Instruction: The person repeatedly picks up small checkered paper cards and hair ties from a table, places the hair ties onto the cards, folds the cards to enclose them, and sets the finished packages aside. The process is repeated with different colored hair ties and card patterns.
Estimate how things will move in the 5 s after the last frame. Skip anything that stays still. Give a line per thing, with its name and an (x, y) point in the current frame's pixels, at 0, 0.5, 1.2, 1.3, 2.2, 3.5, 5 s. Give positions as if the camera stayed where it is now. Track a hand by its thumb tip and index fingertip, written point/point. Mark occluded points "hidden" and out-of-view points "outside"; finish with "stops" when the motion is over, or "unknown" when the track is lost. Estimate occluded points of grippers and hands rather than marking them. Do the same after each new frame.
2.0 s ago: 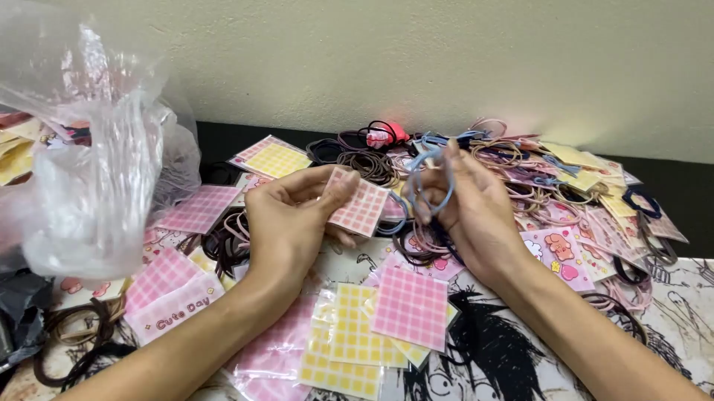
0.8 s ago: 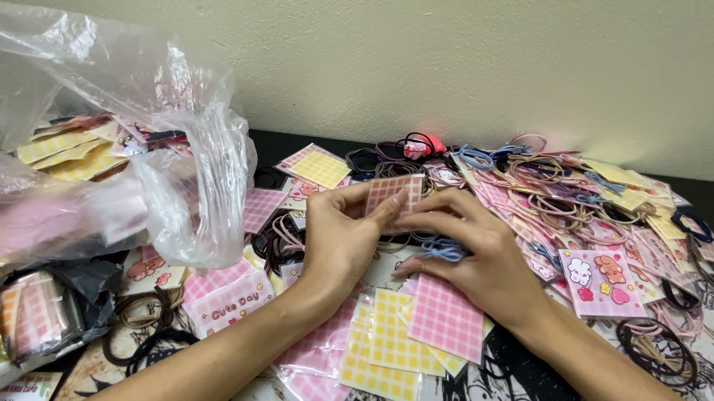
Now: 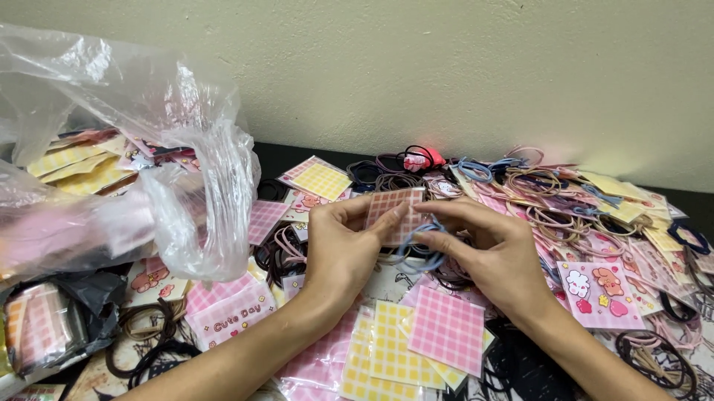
salmon-pink checkered card packet: (395, 215) (397, 219) (398, 213) (399, 213) (403, 215) (423, 220) (418, 219)
light blue hair ties: (421, 248) (426, 250) (444, 248) (444, 250) (431, 247) stops
left hand: (407, 208)/(406, 197) (408, 213)/(405, 203) (400, 212)/(402, 200) (401, 214)/(403, 197) (412, 221)/(410, 201) (431, 234)/(435, 204) (431, 237)/(437, 201)
right hand: (420, 241)/(414, 204) (424, 242)/(422, 216) (430, 241)/(436, 211) (430, 243)/(428, 210) (432, 232)/(437, 213) stops

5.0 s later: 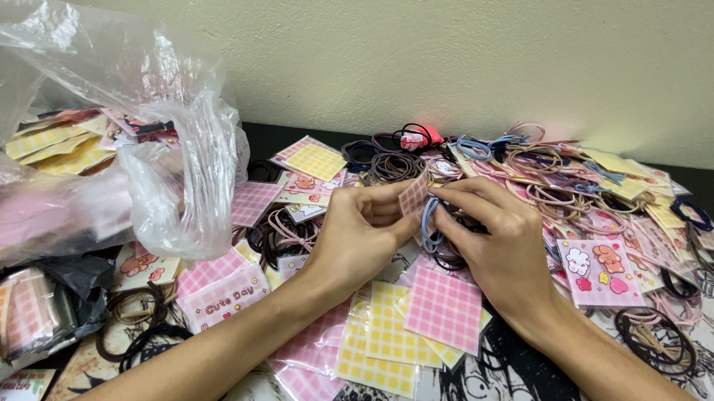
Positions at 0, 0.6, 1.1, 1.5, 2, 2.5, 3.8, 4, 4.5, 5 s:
salmon-pink checkered card packet: (414, 198) (413, 191) (417, 202) (422, 204) (422, 203) (395, 207) (385, 201) stops
light blue hair ties: (430, 224) (436, 222) (444, 219) (449, 219) (467, 205) (458, 217) (414, 225) (420, 214) (424, 221) (445, 202)
left hand: (427, 217)/(434, 180) (426, 220)/(426, 170) (422, 213)/(423, 172) (422, 215)/(426, 177) (414, 212)/(420, 176) (416, 208)/(420, 182) (427, 209)/(418, 191) (431, 209)/(426, 194) (428, 210)/(417, 187) (427, 216)/(419, 191)
right hand: (432, 210)/(430, 188) (438, 205)/(437, 181) (442, 205)/(436, 185) (446, 205)/(445, 181) (458, 187)/(460, 171) (437, 187)/(434, 181) (422, 206)/(427, 193) (432, 196)/(435, 189) (434, 194)/(418, 191) (421, 206)/(421, 188)

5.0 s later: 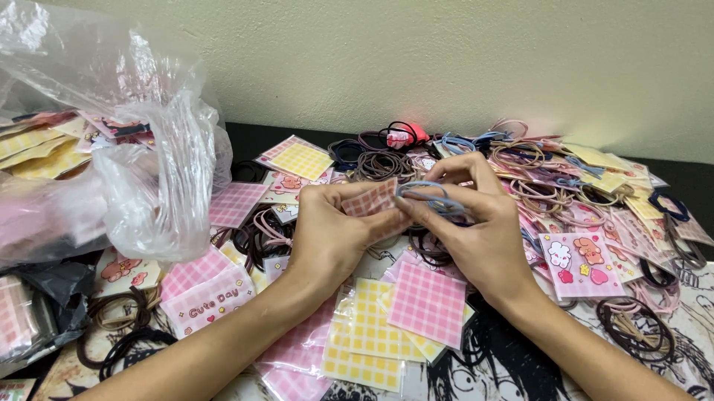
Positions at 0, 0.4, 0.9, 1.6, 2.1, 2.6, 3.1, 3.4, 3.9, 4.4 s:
salmon-pink checkered card packet: (371, 203) (373, 201) (374, 200) (391, 190) (398, 183) (407, 181) (411, 183) (406, 181) (406, 200) (404, 203)
light blue hair ties: (428, 198) (429, 191) (434, 189) (447, 182) (446, 179) (444, 184) hidden hidden hidden hidden
left hand: (412, 213)/(404, 189) (413, 215)/(401, 188) (417, 212)/(402, 184) (419, 206)/(405, 173) (417, 192)/(403, 171) (416, 194)/(404, 178) (414, 183)/(412, 177) (407, 194)/(400, 189) (416, 203)/(420, 189) (416, 208)/(416, 190)
right hand: (405, 203)/(405, 185) (409, 200)/(409, 187) (414, 195)/(416, 177) (423, 191)/(423, 177) (423, 181)/(414, 184) (406, 195)/(399, 196) (400, 213)/(394, 194) (416, 192)/(431, 158) (446, 182)/(441, 168) (436, 189)/(431, 178)

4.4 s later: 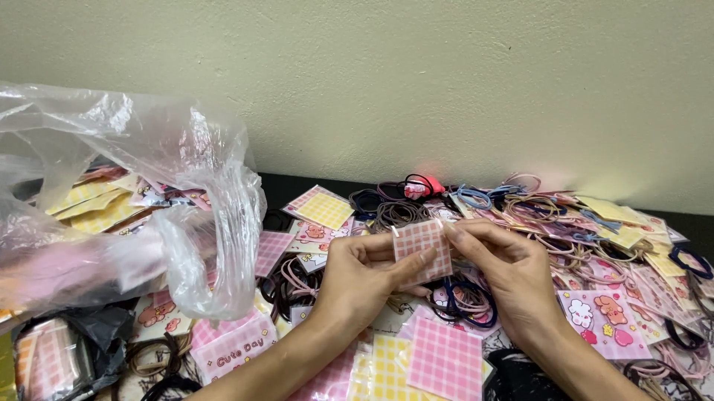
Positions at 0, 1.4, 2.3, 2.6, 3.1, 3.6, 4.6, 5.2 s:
salmon-pink checkered card packet: (422, 250) (421, 248) (415, 248) (416, 246) (422, 243) (423, 241) (423, 255) (439, 245)
left hand: (434, 257)/(434, 238) (422, 239)/(430, 234) (411, 231)/(418, 225) (403, 217)/(408, 221) (410, 220)/(404, 215) (400, 216)/(406, 216) (410, 226)/(404, 227) (411, 211)/(426, 226)
right hand: (453, 237)/(448, 226) (453, 238)/(447, 228) (445, 242)/(435, 235) (440, 237)/(434, 238) (445, 231)/(440, 235) (442, 228)/(440, 229) (453, 223)/(433, 240) (480, 221)/(461, 219)

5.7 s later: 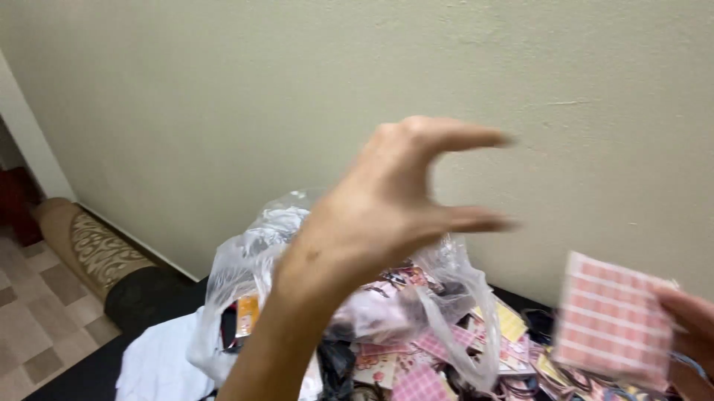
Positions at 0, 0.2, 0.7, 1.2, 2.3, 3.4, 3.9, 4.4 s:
salmon-pink checkered card packet: (615, 321) (423, 296) (374, 252) (370, 258) stops
large clear plastic bag: (385, 284) (360, 265) (379, 271) (403, 276) stops
left hand: (494, 235)/(504, 147) (330, 210)/(341, 199) (368, 182)/(385, 180) outside outside (675, 351)/(614, 347) outside/(666, 348) outside
right hand: (683, 323)/(640, 280) (474, 284)/(442, 255) (382, 269)/(366, 235) outside outside outside outside outside

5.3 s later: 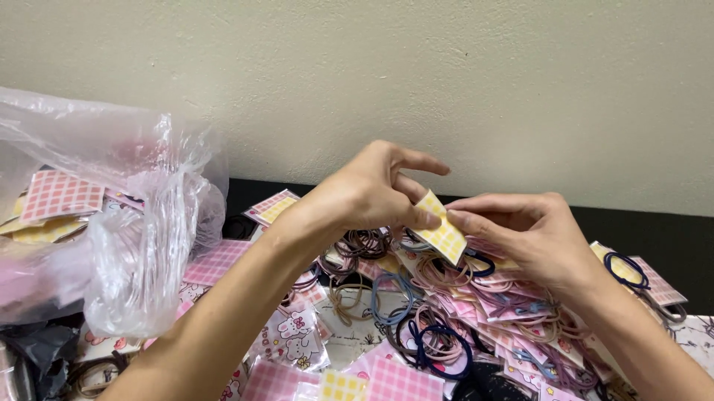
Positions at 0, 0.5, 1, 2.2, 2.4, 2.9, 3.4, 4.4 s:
yellow checkered card packet: (440, 227) (437, 227) (424, 192) (435, 199) (434, 193) (443, 191) (439, 193) (470, 180)
beige hair ties: hidden hidden hidden (471, 202) (465, 197) (493, 189) (482, 184) hidden
left hand: (436, 224)/(450, 174) (434, 223)/(447, 177) (455, 195)/(434, 180) (464, 208)/(457, 190) (476, 202)/(463, 184) (485, 200)/(465, 178) (480, 192)/(472, 173) (483, 185)/(479, 172)
right hand: (456, 219)/(442, 213) (450, 229)/(446, 215) (476, 189)/(463, 188) (471, 191)/(469, 179) (473, 188)/(474, 176) (483, 178)/(489, 177) (530, 143)/(472, 179) (493, 174)/(477, 176)

